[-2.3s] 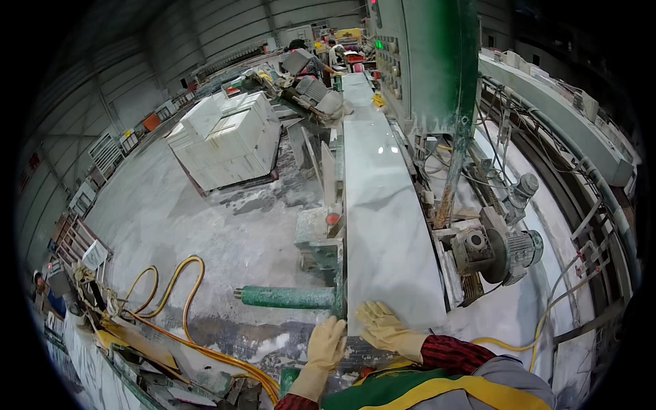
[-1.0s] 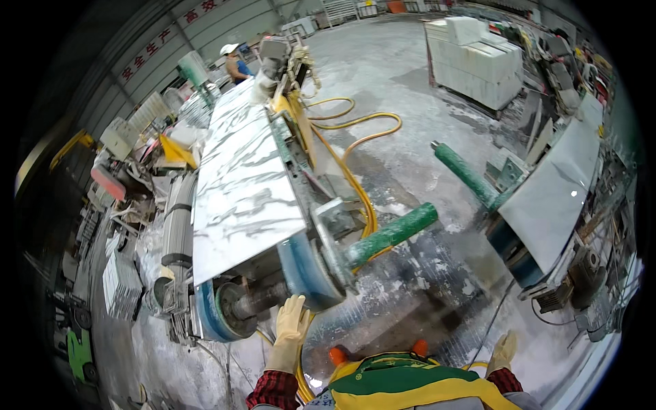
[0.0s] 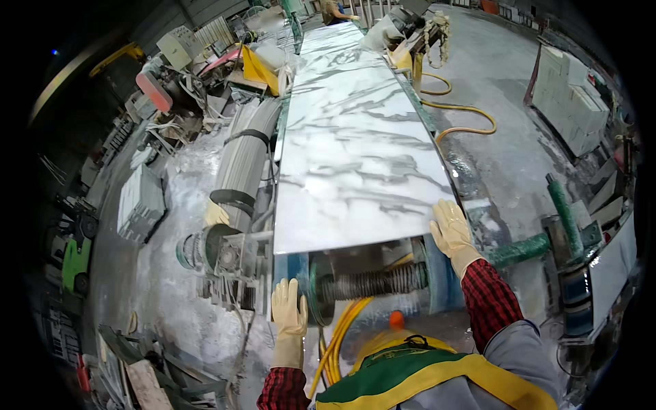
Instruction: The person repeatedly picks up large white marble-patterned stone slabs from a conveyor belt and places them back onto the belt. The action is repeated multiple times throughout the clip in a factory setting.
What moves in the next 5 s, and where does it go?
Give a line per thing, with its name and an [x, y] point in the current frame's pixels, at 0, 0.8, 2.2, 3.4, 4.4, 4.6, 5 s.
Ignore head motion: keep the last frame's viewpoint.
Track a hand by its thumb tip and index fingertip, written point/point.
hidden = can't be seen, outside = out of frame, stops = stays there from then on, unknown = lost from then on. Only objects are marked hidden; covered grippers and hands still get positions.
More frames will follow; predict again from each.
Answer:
left hand: [303, 298]/[293, 280] [291, 250]/[285, 236] [289, 257]/[284, 243] [288, 260]/[283, 246] [288, 263]/[282, 250] stops
right hand: [433, 223]/[436, 205] [432, 225]/[435, 207] [438, 231]/[437, 214] [439, 235]/[437, 218] [441, 238]/[438, 221] stops

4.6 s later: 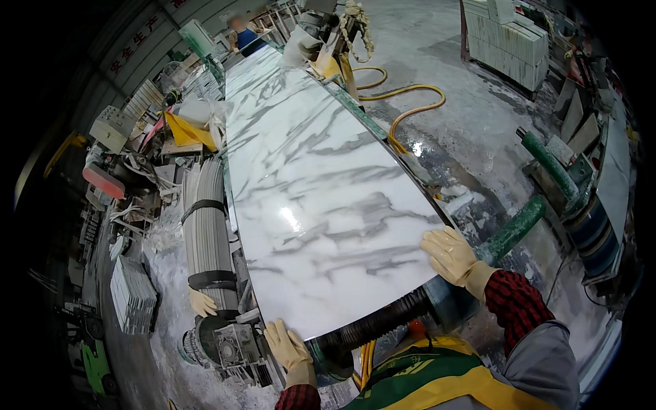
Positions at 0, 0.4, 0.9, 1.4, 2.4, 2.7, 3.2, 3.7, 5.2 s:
left hand: [289, 332]/[278, 322] [290, 334]/[279, 324] [291, 335]/[279, 325] [292, 336]/[282, 327] [295, 308]/[281, 295] [293, 310]/[280, 298] [292, 313]/[280, 299] [293, 315]/[280, 302] [295, 320]/[281, 307]
right hand: [435, 261]/[426, 245] [436, 260]/[428, 246] [436, 262]/[429, 248] [437, 265]/[429, 250] [419, 247]/[413, 230] [418, 237]/[413, 224] [422, 236]/[418, 221] [424, 237]/[421, 222] [427, 241]/[425, 225]

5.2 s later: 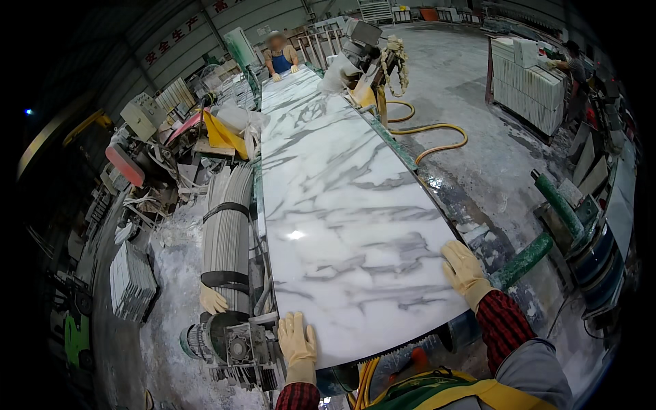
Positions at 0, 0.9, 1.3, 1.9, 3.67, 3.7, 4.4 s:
white marble slab with grey veins: [366, 295] [367, 298] [367, 300] [368, 302] [369, 306] stops
left hand: [310, 329]/[298, 314] [312, 331]/[300, 317] [310, 333]/[300, 318] [311, 334]/[300, 321] [312, 340]/[301, 326] stops

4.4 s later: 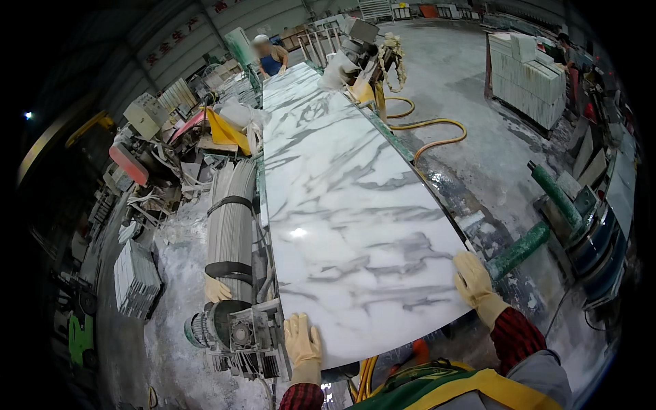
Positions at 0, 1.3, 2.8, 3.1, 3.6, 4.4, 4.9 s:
white marble slab with grey veins: [371, 296] [391, 301] [447, 310] [529, 271] [584, 288] [594, 264] [598, 254]
left hand: [314, 330]/[304, 316] [315, 329]/[305, 317] [362, 312]/[346, 305] [461, 273]/[442, 276] [557, 276]/[547, 284] [575, 252]/[566, 249] [579, 245]/[569, 246]
right hand: [459, 276]/[457, 260] [411, 330]/[404, 327] [430, 365]/[430, 357] [537, 313]/[534, 305] [602, 297]/[599, 297] [604, 285]/[607, 278] [592, 300]/[588, 301]

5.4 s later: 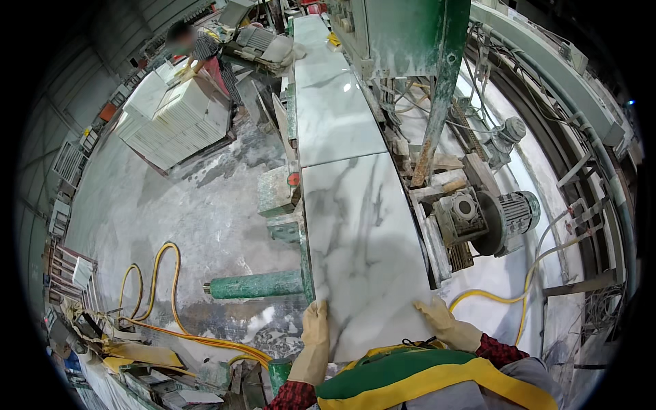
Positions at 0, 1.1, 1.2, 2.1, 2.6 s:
white marble slab with grey veins: [366, 251] [364, 238] [364, 237] [363, 231] [363, 225]
left hand: [323, 301]/[324, 303] [316, 288]/[314, 290] [318, 287]/[316, 288] [336, 333]/[331, 327] [319, 319]/[331, 312]
right hand: [415, 301]/[412, 300] [410, 287]/[408, 288] [410, 284]/[409, 285] [413, 305]/[416, 284] [341, 325]/[328, 310]

